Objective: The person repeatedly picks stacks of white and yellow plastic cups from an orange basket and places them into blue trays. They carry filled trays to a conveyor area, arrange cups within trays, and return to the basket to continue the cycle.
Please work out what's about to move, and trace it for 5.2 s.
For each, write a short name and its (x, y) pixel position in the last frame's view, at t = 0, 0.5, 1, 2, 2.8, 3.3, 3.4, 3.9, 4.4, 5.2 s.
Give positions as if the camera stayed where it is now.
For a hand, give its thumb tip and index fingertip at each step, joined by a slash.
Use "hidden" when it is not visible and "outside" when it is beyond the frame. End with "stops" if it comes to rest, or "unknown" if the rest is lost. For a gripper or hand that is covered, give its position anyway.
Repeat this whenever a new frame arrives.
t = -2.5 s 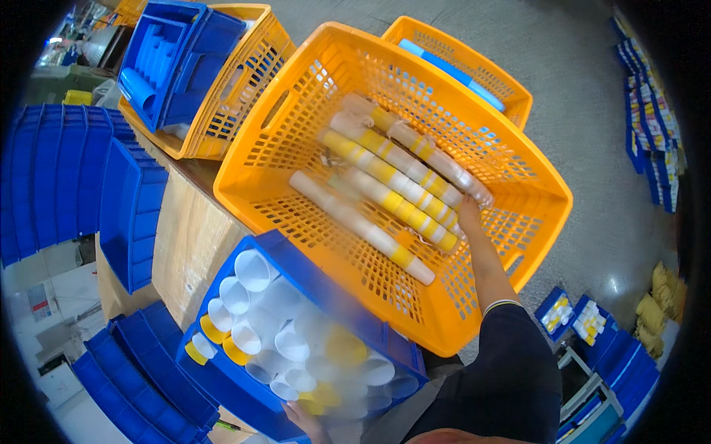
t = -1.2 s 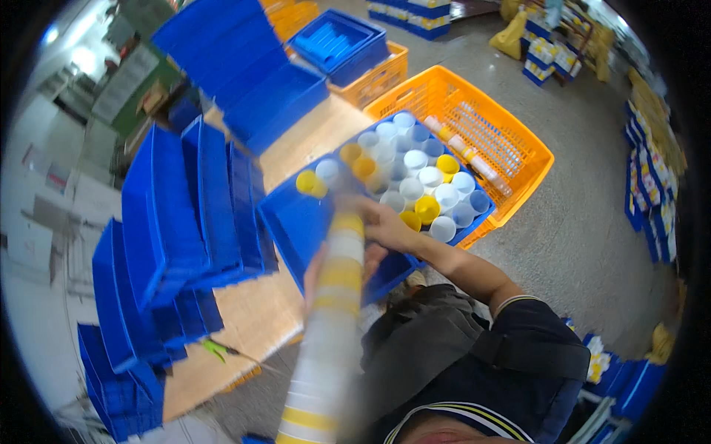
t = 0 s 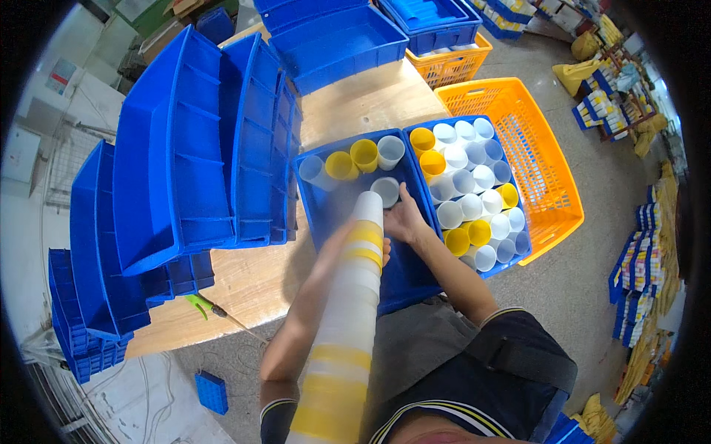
stack of white and yellow cups: (348, 316) (334, 325) (323, 334) (318, 335) (320, 333) (318, 324) (317, 326) (338, 322) (317, 328) (346, 333)
translucent white cup: (384, 192) (398, 172) stops
left hand: (345, 228)/(369, 227) (330, 237)/(359, 243) (309, 249)/(338, 252) (299, 251)/(335, 256) (315, 249)/(346, 257) (316, 249)/(346, 251) (317, 249)/(347, 252) (330, 245)/(363, 251) (322, 264)/(350, 272) (354, 282)/(373, 293)
right hand: (392, 186)/(365, 197) (360, 209)/(342, 220) (355, 226)/(351, 217) (319, 184)/(324, 177) (352, 201)/(342, 195) (348, 200)/(324, 215) (345, 213)/(326, 223) (384, 218)/(361, 229) (368, 227)/(343, 237) (380, 255)/(364, 263)

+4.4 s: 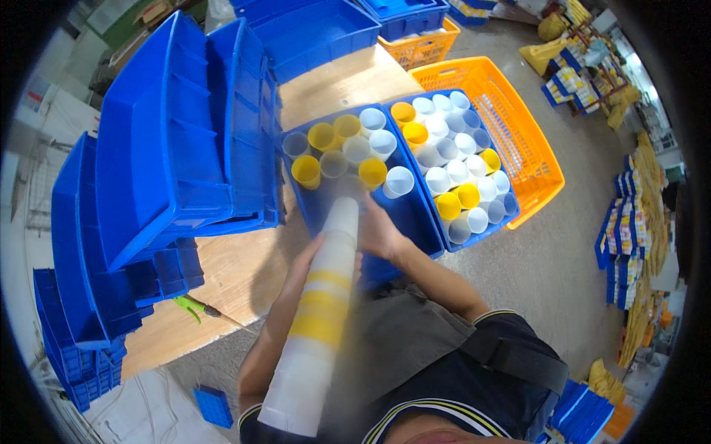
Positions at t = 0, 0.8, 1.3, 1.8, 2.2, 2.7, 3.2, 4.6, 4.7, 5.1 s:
stack of white and yellow cups: (322, 305) (342, 312) (334, 321) (345, 329) (351, 313) (329, 319) (334, 315) (307, 308) (306, 308) (291, 310)
translucent white cup: hidden hidden hidden hidden hidden hidden hidden (404, 236) (398, 242) (427, 237)
left hand: (320, 236)/(349, 243) (355, 251)/(374, 264) (333, 276)/(359, 281) (348, 293)/(370, 298) (361, 285)/(378, 291) (320, 298)/(343, 302) (325, 299)/(349, 297) (303, 320)/(297, 303) (304, 321)/(293, 303) (295, 319)/(274, 322)
right hand: (359, 199)/(336, 213) (375, 227)/(359, 239) (363, 227)/(344, 246) (367, 253)/(353, 272) (382, 264)/(369, 260) (370, 254)/(354, 264) (412, 239)/(412, 236) (414, 261)/(423, 223) (409, 268)/(412, 229) (389, 268)/(386, 230)

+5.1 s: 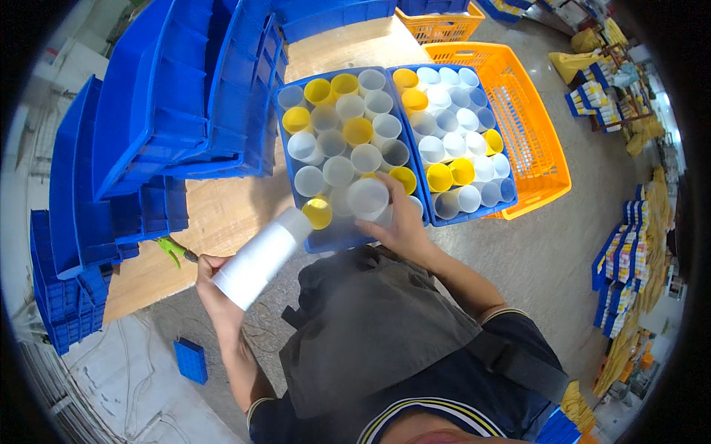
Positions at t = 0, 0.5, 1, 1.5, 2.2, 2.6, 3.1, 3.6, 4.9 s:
stack of white and yellow cups: (261, 260) (234, 259) (329, 209) (349, 36) stops
blue tray of cups: (349, 155) (349, 155) (349, 155) (351, 183) (404, 111) (388, 198) (321, 346) (312, 348) hidden
blue tray of cups: (453, 142) (453, 142) (453, 142) (449, 132) (334, 102) (306, 202) (305, 355) hidden hidden
translucent white cup: (368, 200) (337, 218) hidden hidden hidden hidden hidden hidden hidden
left hand: (255, 263)/(234, 263) (235, 258)/(222, 254) (278, 214)/(287, 210) (300, 194)/(291, 198) (365, 129)/(353, 129) (372, 252)/(323, 240) (343, 370)/(329, 370) (331, 358)/(335, 357) (515, 325)/(547, 302)
right hand: (360, 227)/(361, 188) (327, 226)/(326, 183) (350, 223)/(337, 172) (438, 69)/(434, 66) (403, 56)/(401, 52) (381, 122)/(369, 122) (301, 300)/(309, 296) (293, 322)/(303, 317) (350, 104)/(353, 83)

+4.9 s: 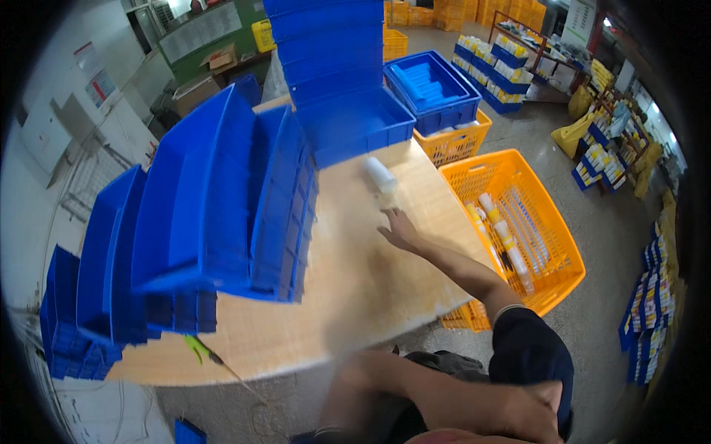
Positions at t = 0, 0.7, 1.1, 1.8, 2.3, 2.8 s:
stack of white and yellow cups: (380, 175) (468, 203) (519, 167) (458, 197) hidden hidden
empty blue tray: (355, 124) (360, 132) (410, 230) (431, 260) stops
translucent white cup: hidden hidden hidden hidden (403, 221) (411, 200)
left hand: (519, 437)/(548, 414) (378, 147)/(373, 152) (392, 245)/(380, 248) (414, 243)/(417, 224) (398, 208)/(397, 210) (438, 246)/(428, 242)
right hand: (379, 233)/(382, 212) (462, 247)/(479, 236) (506, 215)/(485, 212) (414, 211)/(399, 218) (461, 199)/(438, 206) (500, 303)/(503, 301)

